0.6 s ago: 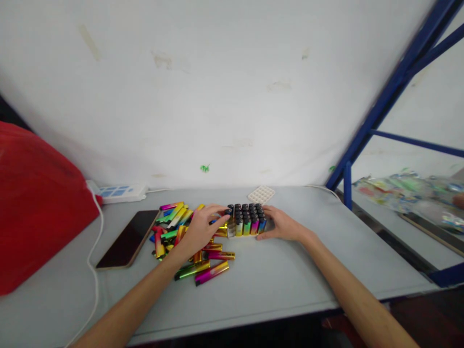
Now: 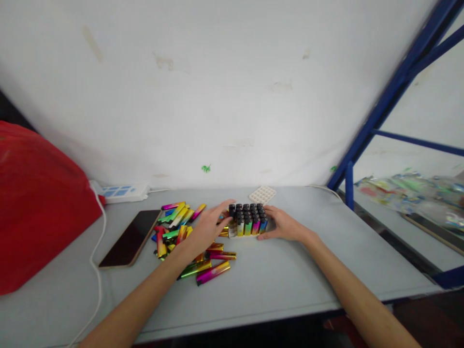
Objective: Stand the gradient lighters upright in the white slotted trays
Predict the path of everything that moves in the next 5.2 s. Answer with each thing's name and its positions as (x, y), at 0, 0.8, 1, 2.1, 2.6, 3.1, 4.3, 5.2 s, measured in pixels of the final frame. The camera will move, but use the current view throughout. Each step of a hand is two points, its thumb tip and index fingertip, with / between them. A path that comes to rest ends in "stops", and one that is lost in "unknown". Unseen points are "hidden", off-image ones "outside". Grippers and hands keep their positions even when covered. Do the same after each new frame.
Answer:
blue-gold gradient lighter: hidden (218, 209) (215, 199) (218, 215) (213, 219) (229, 217) stops
green-gold gradient lighter: (217, 227) (217, 227) (217, 227) (217, 227) (217, 227) (217, 227) (217, 227) (210, 215)
left hand: (232, 217)/(235, 205) (221, 211)/(218, 210) (219, 202)/(214, 199) (221, 203)/(227, 214) (218, 212)/(215, 223) (229, 212)/(230, 213) (215, 226)/(212, 225) (213, 203)/(217, 217)

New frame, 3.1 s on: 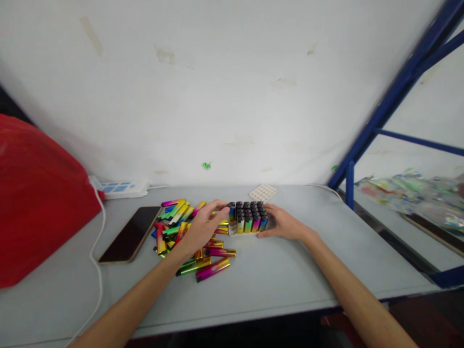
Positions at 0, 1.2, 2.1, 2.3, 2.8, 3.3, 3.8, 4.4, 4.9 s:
green-gold gradient lighter: (217, 223) (217, 223) (211, 212) (209, 214) (211, 215) (213, 218) (229, 221) stops
left hand: (230, 210)/(230, 211) (215, 223)/(212, 222) (214, 200)/(217, 215) (212, 203)/(210, 219) (214, 201)/(217, 214) (217, 209)/(218, 220) (230, 218)/(231, 215) (236, 225)/(236, 215) (215, 229)/(214, 230)

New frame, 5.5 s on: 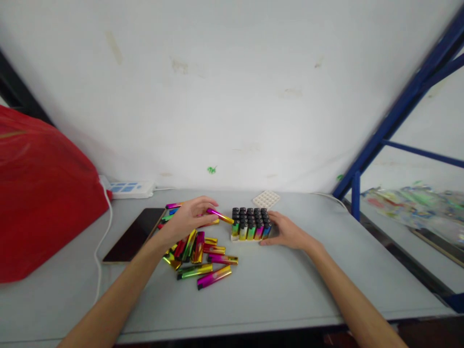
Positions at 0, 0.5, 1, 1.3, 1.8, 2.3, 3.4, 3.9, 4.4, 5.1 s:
magenta-gold gradient lighter: (220, 216) (216, 214) (213, 218) (214, 218) (232, 228) (237, 231) (238, 230) (270, 220) (270, 206) (253, 203)
white slotted tray full of lighters: (251, 233) (251, 233) (251, 233) (251, 233) (251, 233) (251, 233) (250, 232) (283, 222) (282, 210) (266, 207)
white slotted tray: (266, 197) (266, 197) (266, 197) (266, 197) (266, 197) (266, 197) (266, 197) (255, 209) (244, 221) (242, 230)
left hand: (220, 218)/(219, 210) (223, 208)/(221, 211) (216, 208)/(215, 222) (217, 207)/(218, 221) (234, 223)/(235, 221) (236, 230)/(239, 225) (233, 203)/(233, 207) unknown
right hand: (261, 246)/(257, 218) (261, 246)/(257, 219) (261, 246)/(258, 218) (261, 246)/(257, 219) (261, 246)/(257, 219) (261, 246)/(257, 222) (261, 245)/(257, 221) (292, 235)/(288, 213) (288, 223)/(288, 208) (292, 201)/(294, 195)

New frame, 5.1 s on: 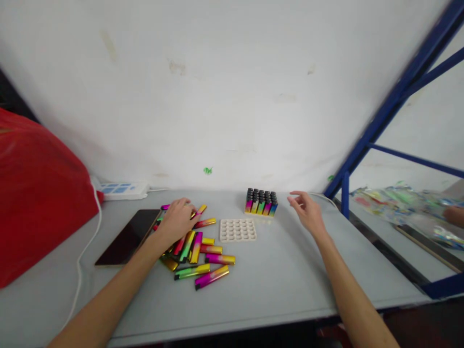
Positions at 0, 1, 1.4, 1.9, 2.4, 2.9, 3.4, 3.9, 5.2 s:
magenta-gold gradient lighter: (198, 213) (209, 217) (213, 222) (210, 222) (221, 214) (249, 212) stops
red-gold gradient lighter: (205, 223) (205, 223) (205, 223) (205, 223) (205, 223) (205, 223) (205, 223) (205, 223) (215, 208)
left hand: (202, 214)/(196, 215) (212, 203)/(214, 212) (215, 212)/(214, 228) (213, 215)/(212, 227) (228, 210)/(226, 214) (252, 212)/(252, 209) (253, 215)/(254, 212) (252, 217)/(252, 215) (223, 197)/(221, 203)
right hand: (286, 201)/(288, 195) (250, 248)/(249, 220) (248, 249)/(249, 223) (251, 250)/(251, 223) (249, 249)/(249, 223) stops

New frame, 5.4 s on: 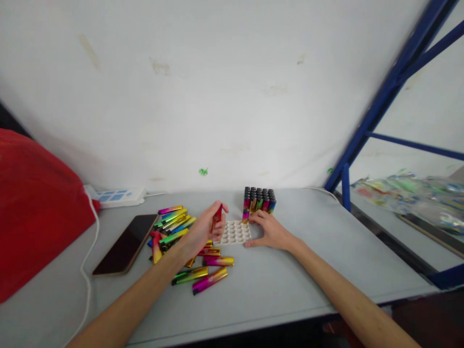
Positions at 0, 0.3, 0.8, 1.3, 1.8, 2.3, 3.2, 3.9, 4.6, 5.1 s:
red-gold gradient lighter: (217, 217) (215, 222) (220, 219) (245, 218) stops
magenta-gold gradient lighter: (170, 210) (170, 210) (170, 210) (170, 210) (170, 210) (171, 208) (221, 212) (220, 222) (221, 222) (236, 221)
left hand: (223, 203)/(226, 214) (219, 214)/(216, 227) (225, 211)/(225, 218) (250, 218)/(250, 215) (238, 213)/(233, 206) (176, 210)/(170, 210) (223, 199)/(228, 209) (224, 218)/(221, 228) (225, 216)/(223, 228) (242, 218)/(242, 216)

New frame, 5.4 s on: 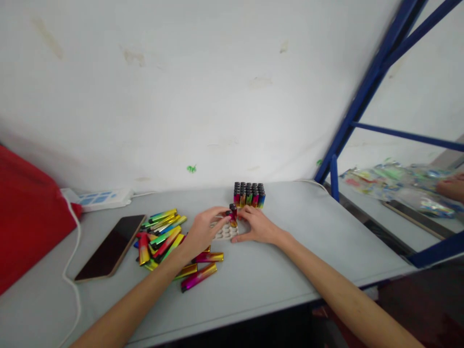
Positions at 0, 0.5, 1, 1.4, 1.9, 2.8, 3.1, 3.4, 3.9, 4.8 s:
green-gold gradient lighter: (164, 215) (164, 215) (162, 214) (164, 205) (197, 208) (201, 218) (202, 220) (224, 222) (234, 226) (236, 224)
left hand: (232, 220)/(233, 214) (236, 223)/(234, 213) (171, 212)/(169, 213) (173, 207)/(173, 204) (208, 206)/(206, 208) (206, 214)/(201, 225) (205, 205)/(210, 216) (227, 219)/(227, 219) (236, 226)/(240, 223) (211, 263)/(205, 261)

